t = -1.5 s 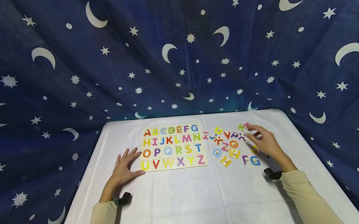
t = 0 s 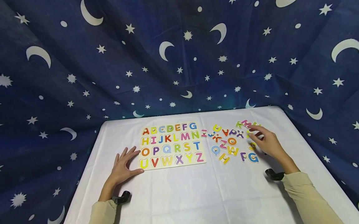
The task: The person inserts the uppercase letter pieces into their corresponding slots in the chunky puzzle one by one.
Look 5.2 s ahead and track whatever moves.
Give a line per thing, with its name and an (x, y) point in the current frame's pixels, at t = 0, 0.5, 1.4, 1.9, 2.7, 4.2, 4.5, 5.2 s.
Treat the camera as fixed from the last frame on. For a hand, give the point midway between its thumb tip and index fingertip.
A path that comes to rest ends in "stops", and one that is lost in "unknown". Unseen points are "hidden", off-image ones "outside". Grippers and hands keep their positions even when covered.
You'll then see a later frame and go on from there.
purple letter F piece: (243, 156) (243, 156) (242, 151) (221, 127) (184, 126) stops
right hand: (251, 132) (245, 153) (246, 152) (225, 128) (186, 125) (185, 125) (187, 123) (211, 128)

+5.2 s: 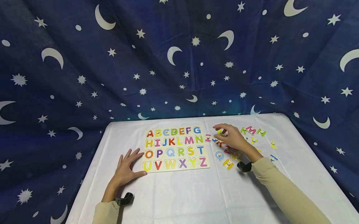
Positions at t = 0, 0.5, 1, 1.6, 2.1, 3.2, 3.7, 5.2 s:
blue letter G piece: (258, 165) (258, 165) (258, 165) (257, 164) (257, 163) (251, 155) (246, 140) (196, 130)
right hand: (215, 133) (241, 142) (257, 159) (261, 166) (260, 166) (255, 156) (249, 141) (196, 129)

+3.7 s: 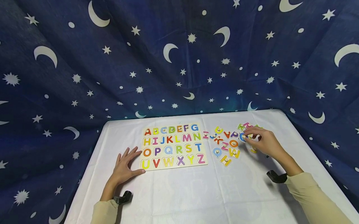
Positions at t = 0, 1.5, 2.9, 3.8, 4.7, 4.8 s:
blue letter G piece: (243, 137) (194, 127) stops
right hand: (246, 138) (194, 127) (197, 125) (224, 150) (227, 162) (227, 162)

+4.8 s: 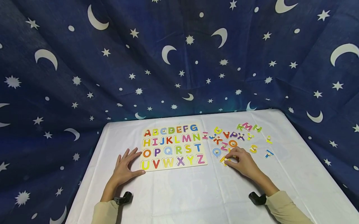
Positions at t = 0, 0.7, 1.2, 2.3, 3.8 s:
yellow letter H piece: (224, 161) (220, 155) (201, 147) (147, 142) (146, 142)
right hand: (227, 162) (223, 156) (203, 147) (151, 140) (145, 141)

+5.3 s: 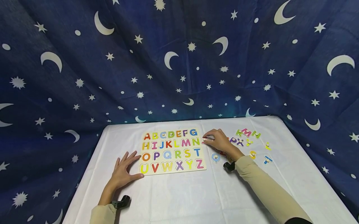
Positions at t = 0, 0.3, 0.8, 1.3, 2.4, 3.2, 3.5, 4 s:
pink letter I piece: (205, 140) (205, 140) (205, 140) (204, 137) (169, 135) (154, 145) stops
right hand: (205, 140) (205, 140) (205, 140) (205, 137) (171, 135) (153, 145) stops

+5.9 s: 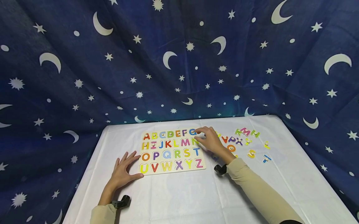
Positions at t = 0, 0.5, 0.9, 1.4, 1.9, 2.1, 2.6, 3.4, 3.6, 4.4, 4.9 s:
blue letter J piece: (210, 142) (210, 142) (210, 142) (210, 142) (209, 142) (206, 138) (186, 134) (161, 146) stops
right hand: (195, 135) (207, 137) (213, 141) (214, 141) (212, 140) (208, 137) (186, 134) (162, 144) stops

